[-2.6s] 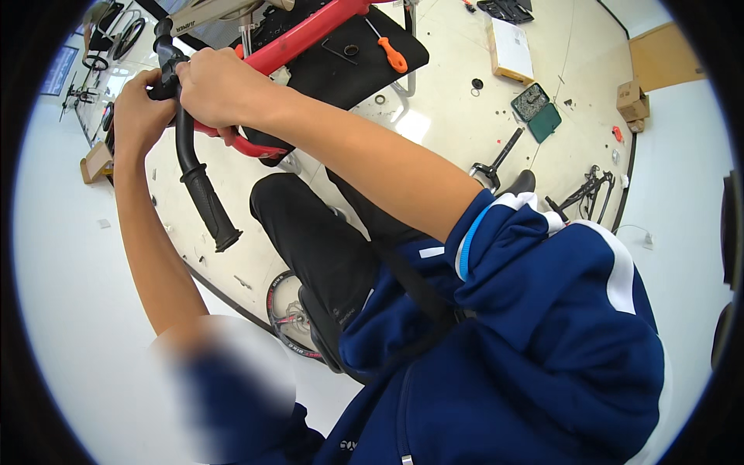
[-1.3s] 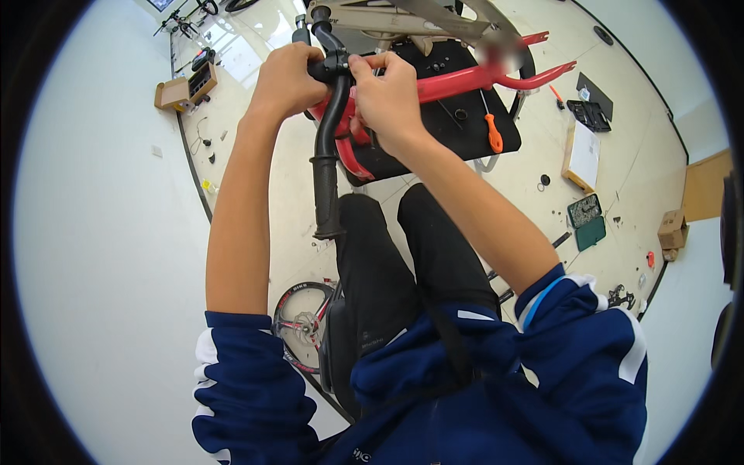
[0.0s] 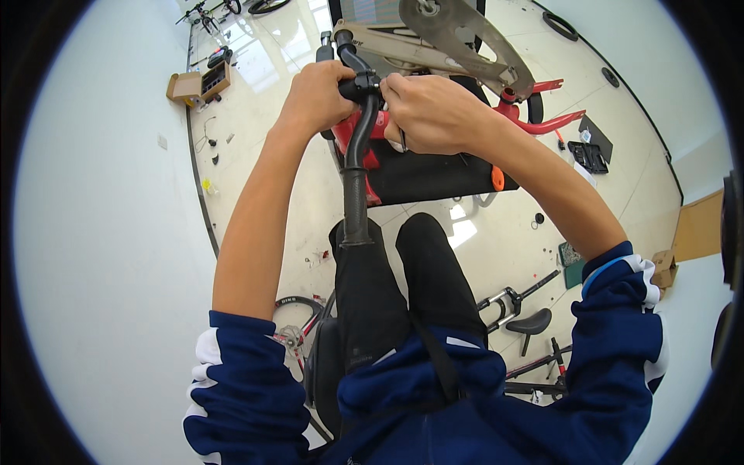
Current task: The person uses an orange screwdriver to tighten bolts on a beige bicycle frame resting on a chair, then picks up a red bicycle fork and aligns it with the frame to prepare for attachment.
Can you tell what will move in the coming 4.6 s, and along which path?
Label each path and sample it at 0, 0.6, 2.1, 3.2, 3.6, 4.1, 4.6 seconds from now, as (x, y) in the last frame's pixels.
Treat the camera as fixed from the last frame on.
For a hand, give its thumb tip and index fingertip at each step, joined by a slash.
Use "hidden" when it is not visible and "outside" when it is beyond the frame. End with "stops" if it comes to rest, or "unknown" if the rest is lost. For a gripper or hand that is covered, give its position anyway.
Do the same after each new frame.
red bicycle frame with black handlebar: (386, 124) (415, 122) (404, 123) (443, 136) (434, 135) (441, 131) (415, 126)
hex key: (402, 137) (392, 80) (382, 20) hidden hidden hidden hidden
left hand: (348, 101)/(351, 76) (349, 102)/(349, 82) (346, 96)/(344, 81) (358, 92)/(347, 87) (353, 96)/(343, 91) (353, 97)/(340, 87) (350, 89)/(341, 80)
right hand: (399, 124)/(405, 102) (384, 84)/(400, 83) (350, 9)/(368, 37) (378, 82)/(382, 103) (375, 152)/(379, 152) (391, 153)/(386, 142) (402, 143)/(405, 133)

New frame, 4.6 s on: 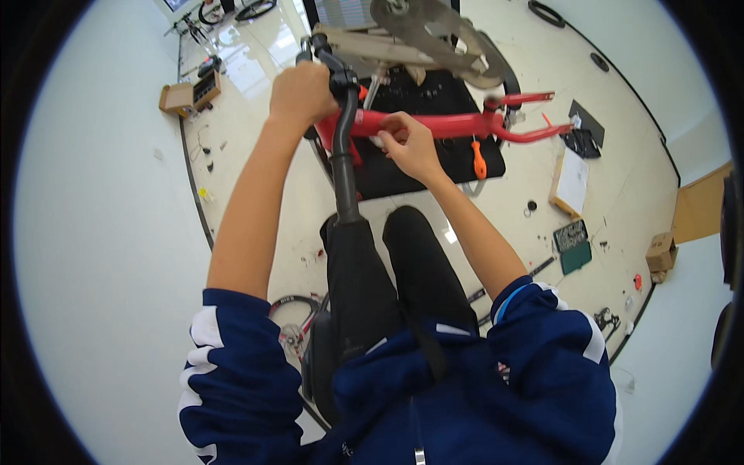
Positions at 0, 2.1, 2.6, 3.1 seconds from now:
red bicycle frame with black handlebar: (389, 123) (349, 166) (349, 160) (407, 113)
left hand: (324, 93)/(316, 85) (312, 79)/(300, 77) (311, 82)/(295, 78) (317, 83)/(303, 74)

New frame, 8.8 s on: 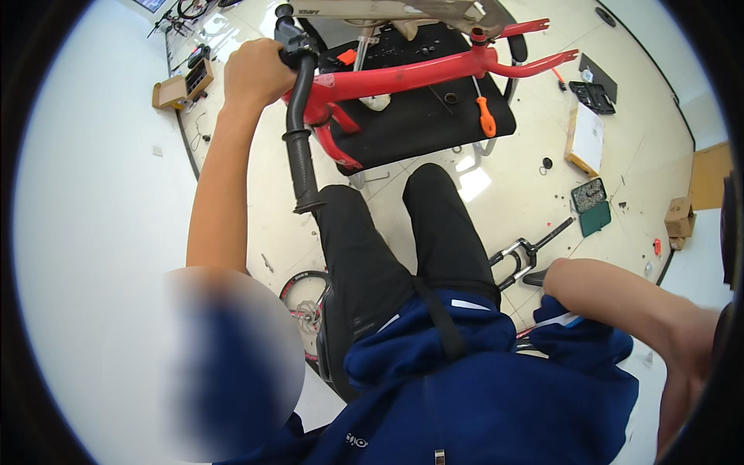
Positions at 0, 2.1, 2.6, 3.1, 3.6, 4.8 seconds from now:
red bicycle frame with black handlebar: (378, 81) (405, 85) (380, 85) (361, 88) (343, 93) (339, 95)

